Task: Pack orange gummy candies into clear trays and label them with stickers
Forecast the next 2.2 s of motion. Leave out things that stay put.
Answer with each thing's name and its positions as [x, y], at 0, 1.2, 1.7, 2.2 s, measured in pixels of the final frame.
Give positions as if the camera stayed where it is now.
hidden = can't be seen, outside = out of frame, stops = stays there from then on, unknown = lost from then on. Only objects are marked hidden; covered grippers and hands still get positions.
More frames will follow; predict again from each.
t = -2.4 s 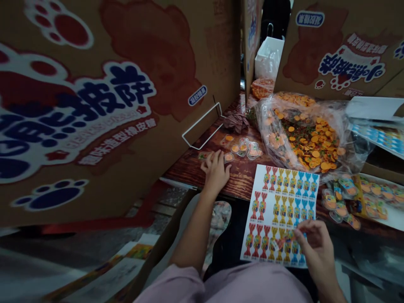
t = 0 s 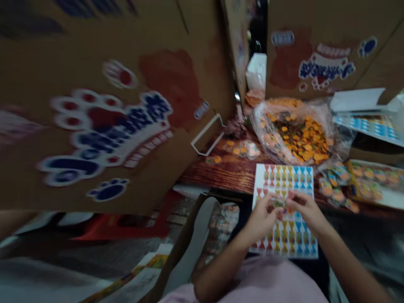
small clear tray of orange gummy candy: [278, 203] hidden hidden [288, 209]
red candy-shaped sticker: [280, 203] hidden hidden [288, 208]

